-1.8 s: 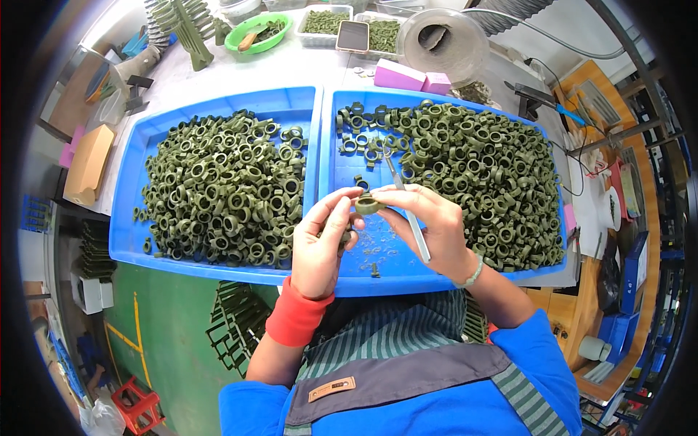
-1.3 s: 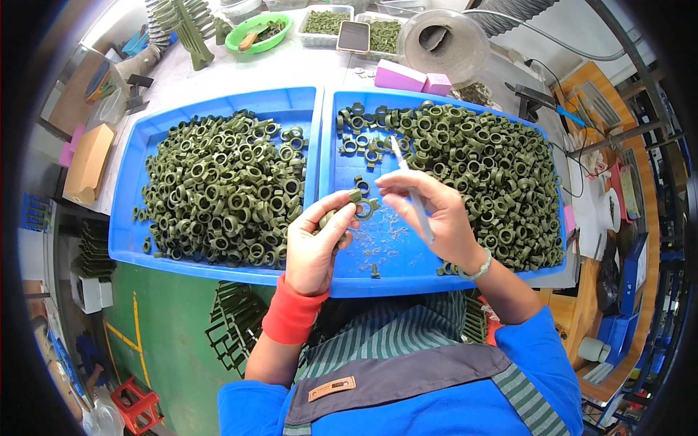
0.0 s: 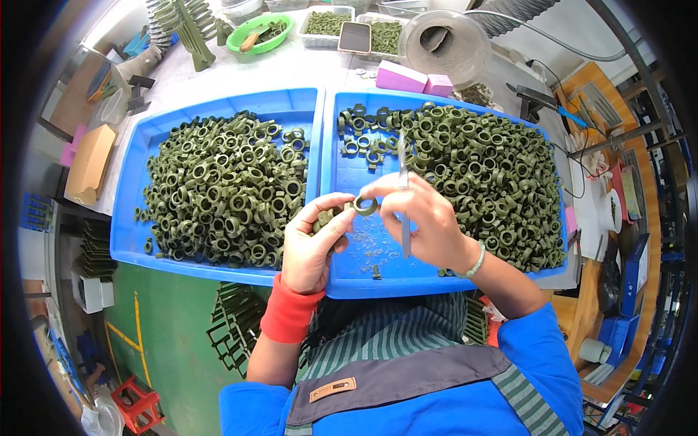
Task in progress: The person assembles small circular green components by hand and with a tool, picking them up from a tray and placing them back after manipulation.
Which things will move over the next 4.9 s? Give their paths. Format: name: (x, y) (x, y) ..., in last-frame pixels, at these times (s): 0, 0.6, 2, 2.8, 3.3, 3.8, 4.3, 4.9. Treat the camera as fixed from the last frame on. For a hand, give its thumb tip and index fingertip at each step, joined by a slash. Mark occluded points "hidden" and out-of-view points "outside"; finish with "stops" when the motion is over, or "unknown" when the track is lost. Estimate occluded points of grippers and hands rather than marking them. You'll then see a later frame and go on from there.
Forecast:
metal scalpel: (405, 196) (377, 169) (404, 185) (364, 188) (390, 198) (405, 199) (382, 151) (421, 174)
green plastic ring: (365, 204) (352, 210) hidden hidden hidden hidden hidden hidden
green plastic ring: (373, 158) (362, 176) (365, 202) (336, 200) hidden hidden hidden (323, 248)
green plastic ring: hidden hidden hidden (355, 198) (353, 200) (351, 204) (348, 203) (340, 204)
left hand: (348, 216)/(347, 197) (340, 222)/(338, 204) (347, 213)/(348, 195) (322, 215)/(316, 198) (341, 212)/(345, 199) (337, 208)/(343, 191) (340, 216)/(336, 188) (329, 204)/(328, 186)
right hand: (386, 210)/(388, 204) (368, 189)/(371, 172) (378, 204)/(383, 191) (352, 212)/(359, 188) (361, 220)/(376, 199) (379, 214)/(390, 213) (377, 160)/(376, 141) (404, 175)/(386, 174)

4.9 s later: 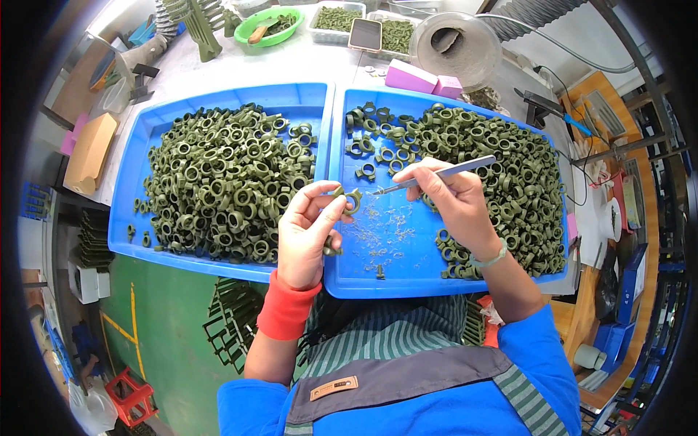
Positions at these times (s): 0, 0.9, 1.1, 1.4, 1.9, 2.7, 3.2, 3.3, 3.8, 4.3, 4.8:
metal scalpel: (434, 175) (407, 239) (428, 229) (405, 168) (397, 208) (407, 211) (428, 196) (429, 196) (424, 200) (440, 189) (448, 193)
green plastic ring: (349, 202) (352, 198) (353, 197) (321, 191) (341, 213) hidden hidden hidden hidden hidden hidden
green plastic ring: (397, 166) (397, 166) (397, 166) (399, 166) (374, 188) (401, 257) stops
green plastic ring: hidden hidden hidden hidden hidden (385, 217) (389, 215) (386, 216) (383, 210) (383, 221) (379, 233)
left hand: (338, 201)/(337, 183) (341, 198)/(343, 190) (338, 197)/(339, 188) (300, 190)/(320, 182) (363, 208)/(363, 190) (368, 222)/(371, 206) (374, 229)/(377, 221) (373, 228)/(375, 221) (368, 220)/(367, 211) (367, 221)/(368, 215) (368, 223)/(372, 220)
right hand: (418, 176)/(399, 174) (375, 232)/(378, 220) (396, 211)/(388, 193) (394, 171)/(399, 156) (382, 210)/(386, 193) (392, 230)/(396, 209) (407, 197)/(395, 196) (409, 196)/(396, 195) (404, 208)/(399, 189) (428, 184)/(408, 174) (437, 194)/(422, 201)

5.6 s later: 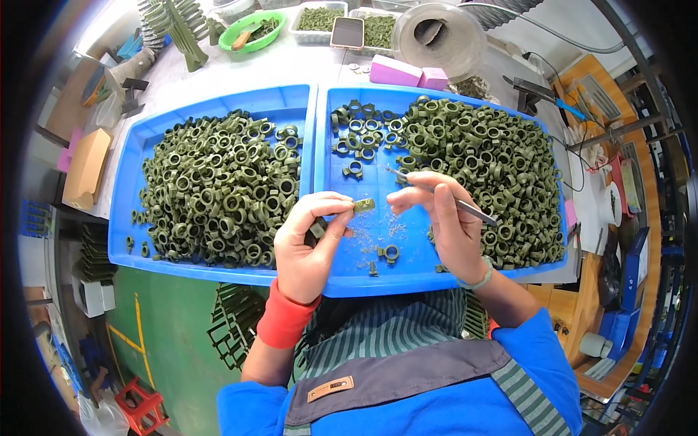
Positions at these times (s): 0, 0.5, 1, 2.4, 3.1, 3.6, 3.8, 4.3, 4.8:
metal scalpel: (442, 196) (409, 210) (392, 231) (380, 155) (406, 171) (422, 192) (419, 213) (412, 201) (405, 190)
green plastic ring: (390, 254) (390, 254) (383, 247) (323, 205) hidden hidden hidden hidden hidden
green plastic ring: (363, 205) (372, 215) (321, 237) hidden hidden hidden hidden hidden hidden
green plastic ring: (354, 168) (354, 168) (354, 168) (354, 168) (351, 197) (351, 200) (347, 201) (345, 192) (359, 201)
left hand: (347, 215)/(350, 206) (351, 224)/(357, 214) (324, 210)/(332, 206) (312, 214)/(318, 193) (335, 210)/(340, 204) (338, 214)/(339, 208) (332, 211)/(334, 206) (332, 206)/(333, 200) (347, 220)/(343, 201)
right hand: (439, 193)/(409, 180) (383, 219)/(379, 203) (388, 265)/(388, 241) (363, 177)/(372, 160) (382, 190)/(374, 170) (399, 197)/(388, 191) (390, 215)/(383, 206) (373, 222)/(368, 202) (370, 206)/(380, 186)

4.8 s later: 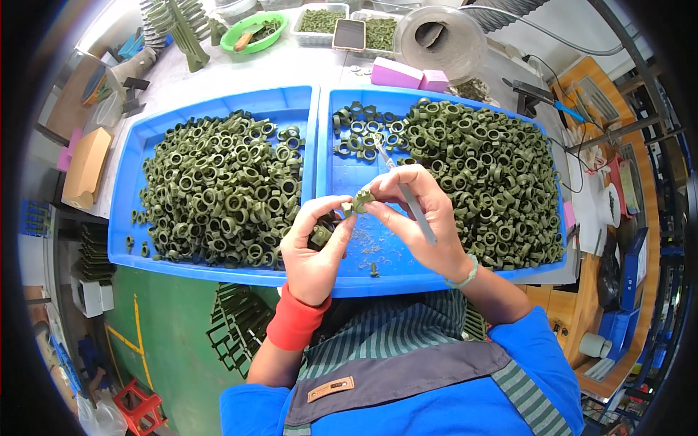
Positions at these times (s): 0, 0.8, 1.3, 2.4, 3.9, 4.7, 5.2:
metal scalpel: (406, 191) (379, 134) (379, 198) (420, 197) (384, 154) (398, 181) (397, 158)
green plastic ring: hidden (372, 137) (353, 196) (353, 199) (332, 193) (324, 212) (317, 213)
green plastic ring: hidden hidden (365, 165) (365, 165) (368, 167) (360, 198) (354, 194)
left hand: (349, 221)/(345, 202) (205, 168)/(193, 151) (342, 194)/(346, 179) (345, 202)/(343, 188) (326, 204)/(324, 179) (348, 209)/(347, 193) (344, 211)/(342, 198)
right hand: (371, 207)/(381, 187) (380, 149)/(375, 139) (371, 206)/(371, 190) (390, 200)/(385, 196) (377, 174)/(375, 162) (377, 204)/(370, 181) (382, 177)/(382, 160)

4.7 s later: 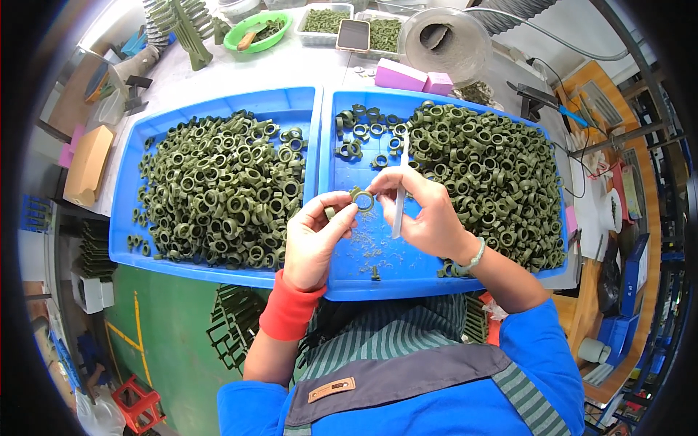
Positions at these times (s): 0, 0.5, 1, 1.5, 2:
metal scalpel: (401, 185) (400, 161) (387, 169) (395, 183) (405, 181)
green plastic ring: (326, 215) (320, 216) (313, 211) hidden hidden
green plastic ring: (363, 201) (357, 197) (342, 197) (325, 222) (318, 219)
green plastic ring: (380, 161) (380, 161) (376, 186) (363, 195) (358, 200)
left hand: (351, 212)/(350, 196) (346, 214)/(344, 201) (331, 209)/(333, 192) (350, 209)/(352, 193) (346, 210)/(345, 191)
right hand: (379, 207)/(374, 185) (385, 179)/(385, 163) (388, 190)/(382, 179) (371, 210)/(380, 189) (387, 200)/(388, 189)

